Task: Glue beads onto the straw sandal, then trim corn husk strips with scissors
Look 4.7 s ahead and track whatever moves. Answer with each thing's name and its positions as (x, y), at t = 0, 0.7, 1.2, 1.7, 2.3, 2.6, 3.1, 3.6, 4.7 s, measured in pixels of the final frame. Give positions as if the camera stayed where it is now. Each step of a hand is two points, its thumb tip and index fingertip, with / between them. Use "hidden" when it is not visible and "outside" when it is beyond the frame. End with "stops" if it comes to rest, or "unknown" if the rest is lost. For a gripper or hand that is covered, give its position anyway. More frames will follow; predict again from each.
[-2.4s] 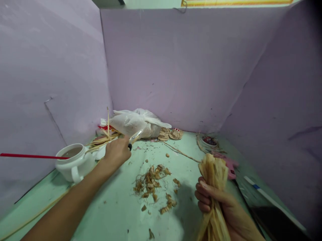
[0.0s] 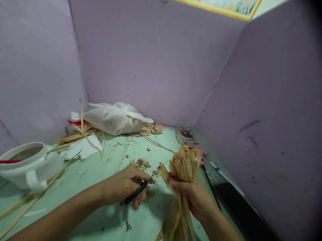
black-handled scissors: (142, 187) (142, 185) (136, 170) (109, 145) (104, 148) stops
bundle of corn husks: (183, 186) (182, 186) (184, 184) (212, 178) (218, 177) (223, 173) (269, 181) (248, 179) (219, 180)
pile of husk trimmings: (141, 167) (141, 167) (141, 167) (141, 167) (138, 175) (145, 174) (153, 174) (135, 195) outside
left hand: (142, 195)/(153, 196) (141, 195)/(153, 192) (138, 175)/(144, 166) (105, 151)/(107, 151) (139, 154)/(137, 144) (150, 149)/(152, 144) (183, 183)/(179, 170) (151, 177)/(143, 164) (92, 205)/(87, 187)
right hand: (169, 182)/(170, 174) (168, 182)/(172, 176) (171, 178)/(174, 172) (211, 167)/(207, 164) (218, 165)/(213, 162) (225, 162)/(219, 158) (283, 165)/(267, 155) (256, 163)/(249, 159) (218, 164)/(216, 162)

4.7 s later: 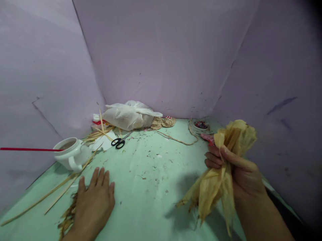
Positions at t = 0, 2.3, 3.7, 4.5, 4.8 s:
bundle of corn husks: (224, 166) (166, 168) (145, 164) (138, 174) (149, 172)
narrow corn husk piece: hidden hidden hidden (144, 181) (157, 180)
right hand: (221, 149)/(222, 149) (161, 159)/(160, 159) (148, 167)/(147, 157) (145, 168)/(145, 163) (153, 162)/(153, 159)

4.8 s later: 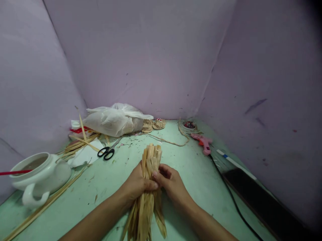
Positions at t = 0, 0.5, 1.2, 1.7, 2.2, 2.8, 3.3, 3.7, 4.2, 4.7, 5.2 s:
bundle of corn husks: (148, 185) (139, 184) (139, 184) (139, 182) (141, 184) stops
narrow corn husk piece: (158, 193) (159, 186) (155, 187) (160, 187) (156, 202) (159, 187) (158, 195) (155, 194) (158, 195) (158, 195) (164, 186)
left hand: (160, 184)/(159, 162) (150, 175)/(151, 173) (149, 174)/(148, 169) (150, 172)/(150, 167) (153, 177)/(150, 169) (155, 172)/(149, 172) (152, 176)/(150, 169) (151, 175)/(149, 166) (153, 176)/(150, 166) (157, 177)/(154, 168) (154, 176)/(149, 169)
right hand: (152, 173)/(151, 168) (155, 168)/(156, 168) (154, 172)/(156, 172) (157, 168)/(156, 168) (148, 178)/(153, 176) (156, 169)/(159, 169) (152, 175)/(156, 174) (155, 175)/(159, 176) (161, 177)/(162, 177) (156, 177)/(158, 179) (166, 169)/(165, 168)

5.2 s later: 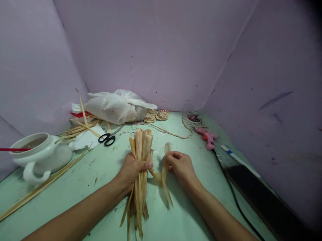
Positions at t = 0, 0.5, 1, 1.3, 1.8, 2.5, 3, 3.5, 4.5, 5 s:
bundle of corn husks: (140, 174) (140, 173) (141, 175) (141, 175) (140, 174) (140, 175) (141, 177) (140, 176) (142, 174) (148, 180)
narrow corn husk piece: (164, 175) (200, 144) (167, 158) (164, 160) (165, 159) (164, 161) (164, 163) (165, 173) (164, 168) (173, 162)
left hand: (154, 165)/(150, 157) (154, 163)/(151, 157) (155, 165)/(153, 160) (154, 166)/(153, 159) (155, 161)/(151, 160) (155, 164)/(152, 163) (155, 166)/(152, 163) (156, 167)/(153, 163) (157, 166)/(155, 161) (164, 175)/(165, 157)
right hand: (167, 159)/(166, 158) (194, 138)/(201, 144) (157, 159)/(161, 163) (153, 165)/(157, 166) (156, 163)/(159, 165) (152, 164)/(158, 171) (154, 167)/(158, 172) (162, 166)/(162, 168) (151, 175)/(152, 166) (157, 160)/(161, 158)

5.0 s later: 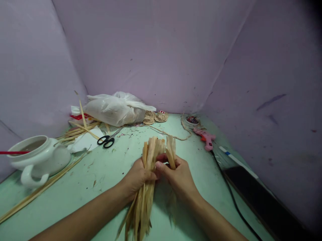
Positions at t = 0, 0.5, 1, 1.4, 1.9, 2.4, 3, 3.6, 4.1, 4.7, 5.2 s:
bundle of corn husks: (147, 182) (143, 181) (141, 177) (142, 178) (134, 175) (136, 175) (136, 175) (137, 175) (136, 175) (136, 172) (138, 174)
narrow corn husk piece: (172, 164) (170, 166) (171, 166) (172, 170) (175, 166) (165, 167) (168, 167) (169, 166) stops
wide pale corn husk: hidden (157, 167) (156, 167) (155, 169) (160, 175) (153, 182) (155, 181) (156, 182) (155, 181) (155, 176) (152, 176)
left hand: (163, 177)/(165, 159) (159, 169)/(164, 164) (153, 168)/(158, 161) (155, 168)/(154, 159) (149, 158)/(142, 157) (150, 162)/(145, 165) (148, 163)/(145, 162) (150, 161)/(147, 160) (153, 164)/(152, 159) (149, 157)/(144, 160) (155, 164)/(154, 155)
right hand: (156, 162)/(160, 160) (156, 160)/(160, 165) (159, 159)/(164, 165) (165, 153)/(162, 158) (165, 157)/(170, 162) (155, 166)/(156, 168) (155, 168)/(159, 169) (156, 167)/(161, 168) (155, 166)/(159, 169) (160, 159)/(162, 162) (157, 163)/(160, 165)

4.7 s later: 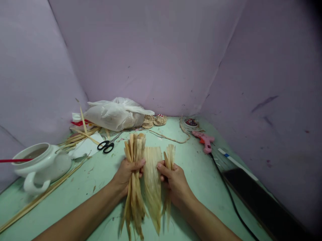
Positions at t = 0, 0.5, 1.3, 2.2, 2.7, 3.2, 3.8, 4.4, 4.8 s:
bundle of corn husks: (134, 177) (136, 179) (139, 183) (136, 182) (136, 183) (136, 182) (139, 184) (142, 185) (142, 185)
narrow corn husk piece: (169, 169) (167, 169) (165, 171) (179, 171) (223, 166) (208, 169) (168, 173) (165, 173) (165, 172)
wide pale corn husk: (153, 181) (150, 180) (151, 186) (146, 177) (144, 182) (147, 182) (151, 188) (153, 192) (153, 190)
left hand: (147, 162)/(142, 165) (152, 169)/(152, 159) (154, 176)/(153, 162) (151, 173)/(148, 163) (150, 173)/(146, 163) (150, 172)/(147, 163) (155, 176)/(154, 162) (155, 177)/(155, 166) (155, 178)/(157, 171)
right hand: (157, 164)/(160, 166) (154, 167)/(158, 169) (152, 176)/(155, 170) (179, 165)/(173, 161) (237, 148)/(228, 141) (184, 159)/(188, 161) (152, 174)/(161, 176) (154, 177)/(157, 179) (158, 179)/(161, 183)

